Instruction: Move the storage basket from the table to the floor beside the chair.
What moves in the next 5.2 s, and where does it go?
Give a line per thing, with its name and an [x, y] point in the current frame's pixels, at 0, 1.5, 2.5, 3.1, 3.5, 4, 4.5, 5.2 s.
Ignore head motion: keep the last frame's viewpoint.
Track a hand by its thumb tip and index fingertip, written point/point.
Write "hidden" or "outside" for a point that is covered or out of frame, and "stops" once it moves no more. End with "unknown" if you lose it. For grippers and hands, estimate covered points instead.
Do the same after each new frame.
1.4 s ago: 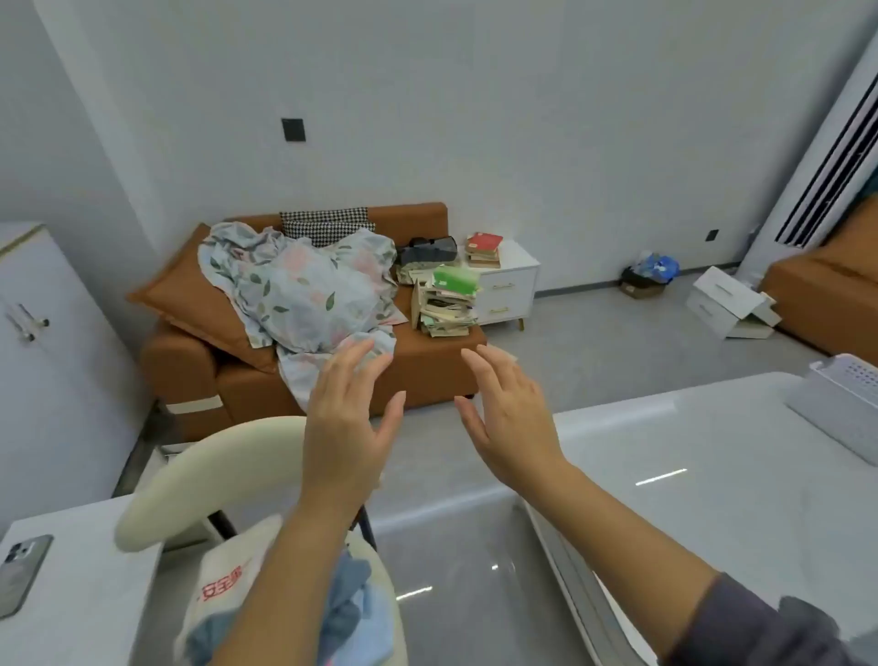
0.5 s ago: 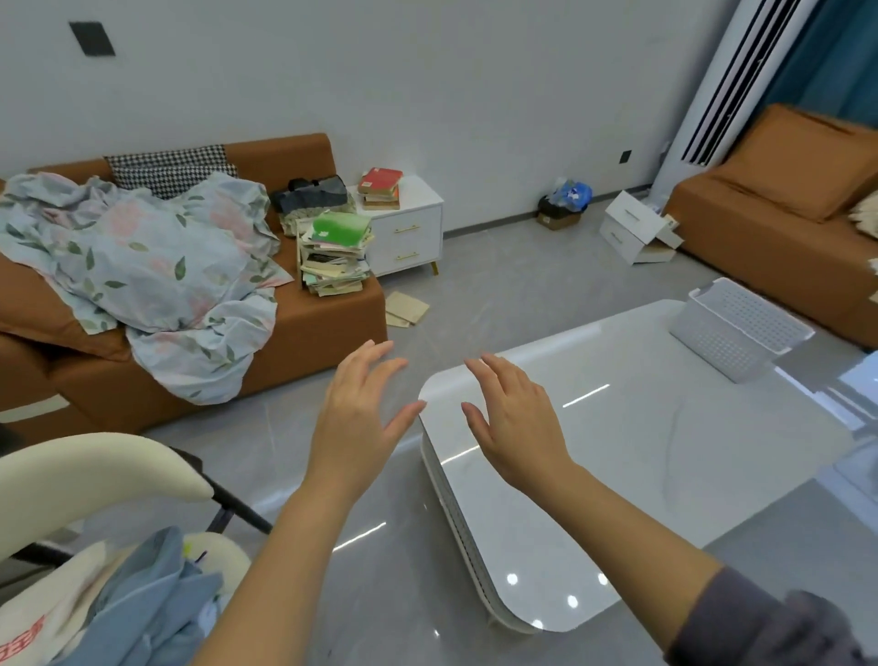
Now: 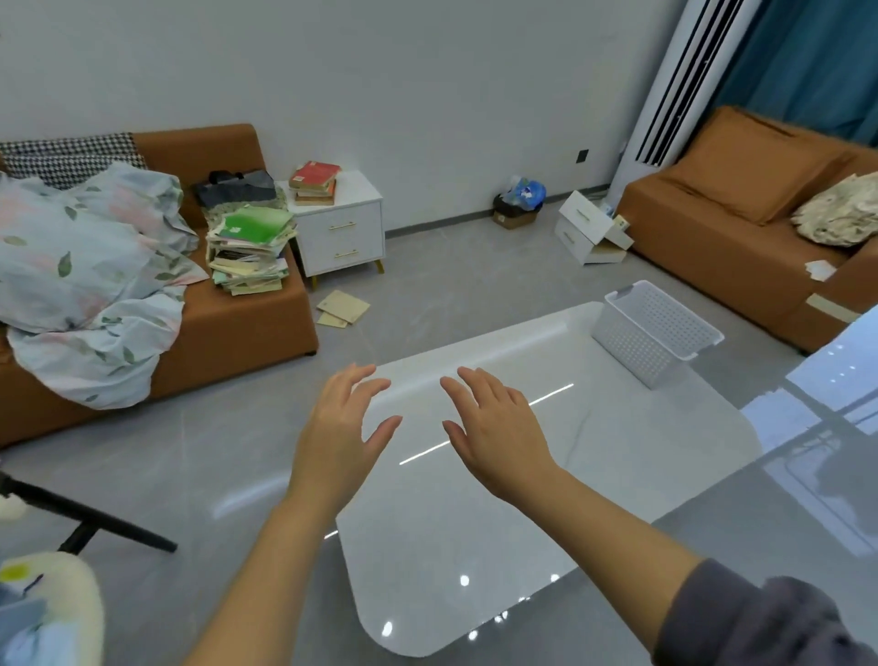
white perforated storage basket: [656, 332] [656, 332] [640, 344] [642, 363] [655, 358] [688, 359] [670, 421] [446, 468]
left hand: [393, 418]/[385, 385] [723, 338]/[711, 324] [681, 346]/[678, 352] [620, 337]/[616, 342] [635, 332]/[641, 341] [685, 329]/[690, 337] [671, 413]/[697, 429] [364, 504]/[386, 521]
right hand: [448, 428]/[451, 386] [765, 330]/[748, 324] [708, 350]/[706, 345] [708, 342]/[704, 342] [722, 322]/[721, 329] [772, 313]/[761, 318] [765, 344]/[751, 357] [535, 381]/[531, 399]

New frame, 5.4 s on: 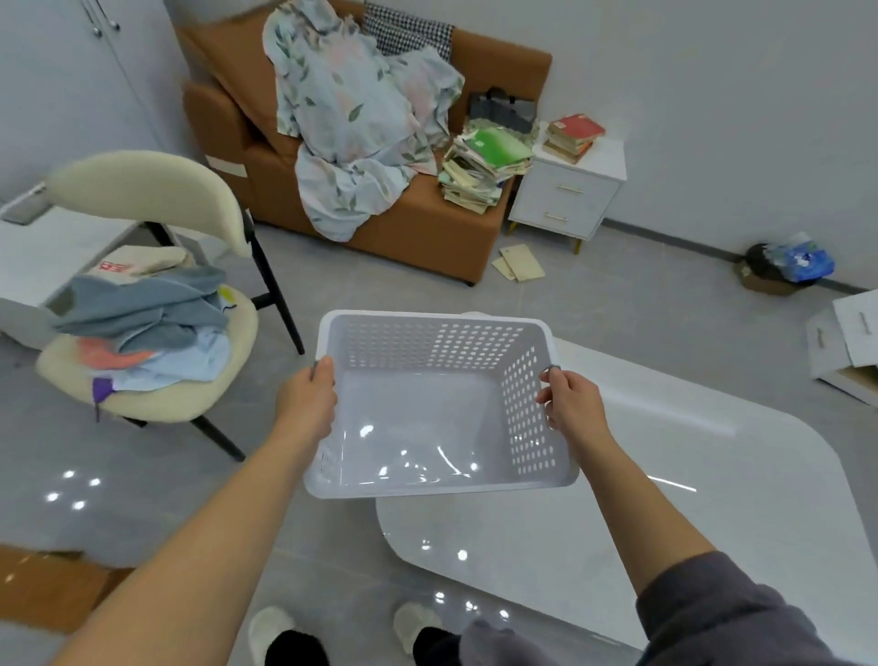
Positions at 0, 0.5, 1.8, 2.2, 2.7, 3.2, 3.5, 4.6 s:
white perforated storage basket: [436, 405] [250, 355] [292, 353] [319, 380] [327, 398] [334, 404] [336, 401] [264, 384]
left hand: [325, 361]/[331, 386] [140, 297]/[148, 314] [281, 283]/[306, 279] [316, 330]/[333, 329] [332, 354]/[343, 351] [338, 364]/[349, 356] [338, 363]/[347, 356] [284, 353]/[298, 348]
right hand: [554, 373]/[537, 390] [360, 340]/[349, 360] [287, 411]/[289, 404] [299, 423]/[308, 419] [306, 434]/[310, 430] [316, 433]/[319, 429] [316, 431]/[318, 427] [279, 385]/[284, 384]

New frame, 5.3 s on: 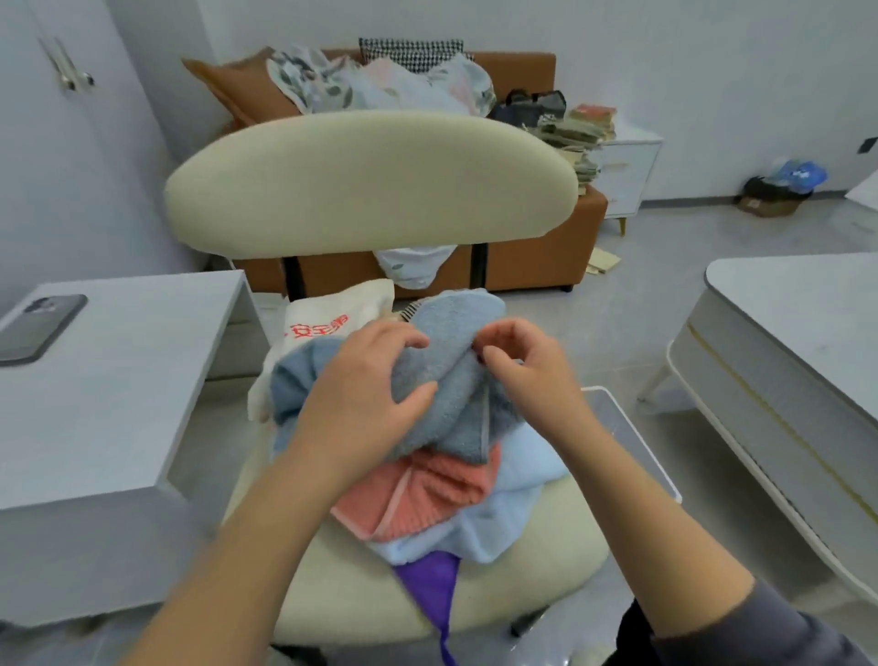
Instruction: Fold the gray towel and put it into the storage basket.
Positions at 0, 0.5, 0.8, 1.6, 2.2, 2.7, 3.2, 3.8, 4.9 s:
gray towel: [436, 373] [436, 391] [429, 411] [439, 420] [410, 389] [401, 355] [393, 332] [418, 311] [433, 361]
left hand: [429, 379]/[429, 342] [412, 412]/[411, 373] [398, 397]/[396, 391] [413, 416]/[394, 409] [375, 341]/[348, 364] [389, 262]/[355, 291] [327, 190]/[330, 201] [308, 174]/[314, 203] [363, 185]/[325, 101]
right hand: [488, 353]/[475, 340] [445, 369]/[447, 339] [443, 370]/[440, 359] [470, 379]/[478, 375] [457, 314]/[485, 345] [436, 297]/[464, 319] [406, 201]/[414, 224] [384, 234]/[379, 180] [355, 174]/[361, 198]

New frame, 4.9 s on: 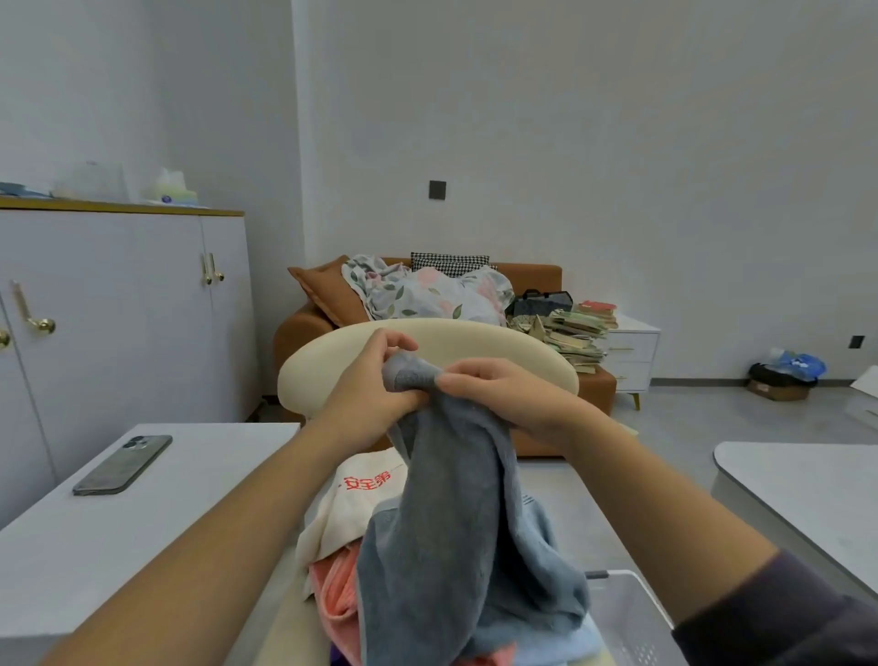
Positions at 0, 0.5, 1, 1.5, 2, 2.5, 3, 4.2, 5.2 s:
gray towel: [460, 522] [458, 526] [462, 528] [475, 541] [492, 475] [503, 344] [501, 226] [462, 254] [423, 589]
left hand: [433, 387]/[417, 342] [441, 415]/[440, 418] [428, 414]/[423, 436] [434, 428]/[424, 434] [352, 322]/[353, 325] [319, 135]/[319, 129] outside outside [307, 474]/[311, 474]
right hand: [432, 384]/[433, 396] [462, 369]/[462, 379] [481, 398]/[476, 387] [488, 406]/[486, 407] [569, 356]/[574, 379] [648, 168]/[617, 170] outside [653, 9]/[628, 9] [550, 471]/[528, 461]

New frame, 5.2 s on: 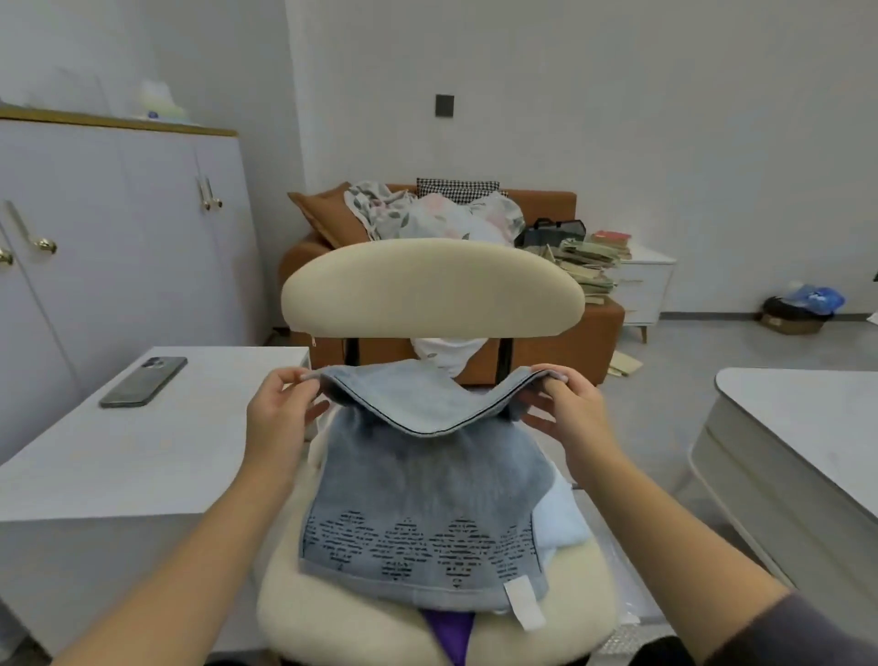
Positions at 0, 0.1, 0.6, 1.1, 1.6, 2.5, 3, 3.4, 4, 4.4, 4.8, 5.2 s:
gray towel: [425, 481] [426, 481] [424, 473] [425, 475] [424, 476] [422, 470] [420, 471] [421, 448] [426, 434] [442, 402] [447, 289] [454, 239]
left hand: [313, 379]/[316, 378] [297, 405]/[301, 405] [288, 508]/[295, 519] [316, 521]/[314, 554] [308, 516]/[318, 535] [304, 522]/[304, 523] [311, 525]/[313, 540] [295, 443]/[294, 446] [301, 427]/[314, 422] [321, 367]/[337, 345] [336, 195]/[333, 202] [306, 22]/outside
right hand: [549, 381]/[528, 371] [556, 402]/[534, 392] [553, 530]/[548, 544] [545, 541]/[555, 557] [549, 545]/[535, 547] [546, 540]/[531, 547] [540, 550]/[546, 573] [567, 488]/[562, 490] [560, 475]/[557, 432] [563, 401]/[553, 388] [593, 219]/[584, 232] [661, 52]/[651, 45]

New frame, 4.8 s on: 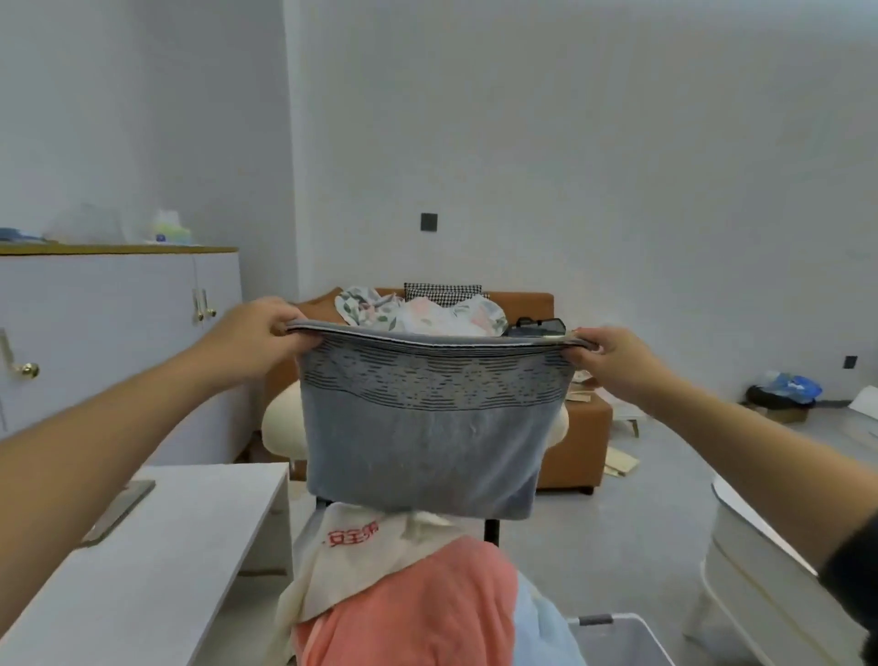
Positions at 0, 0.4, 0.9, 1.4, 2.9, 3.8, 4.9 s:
gray towel: [428, 419] [433, 377] [407, 432] [416, 425] [414, 559] [409, 631] [415, 632]
left hand: [321, 333]/[318, 340] [301, 201]/[297, 187] [265, 277]/[292, 267] [266, 274]/[262, 261] [299, 414]/[305, 414] outside [425, 551]/[428, 524]
right hand: [565, 348]/[558, 358] [604, 220]/[595, 216] [572, 306]/[552, 313] [580, 288]/[565, 274] [529, 428]/[529, 431] outside/[577, 654] [477, 557]/[468, 533]

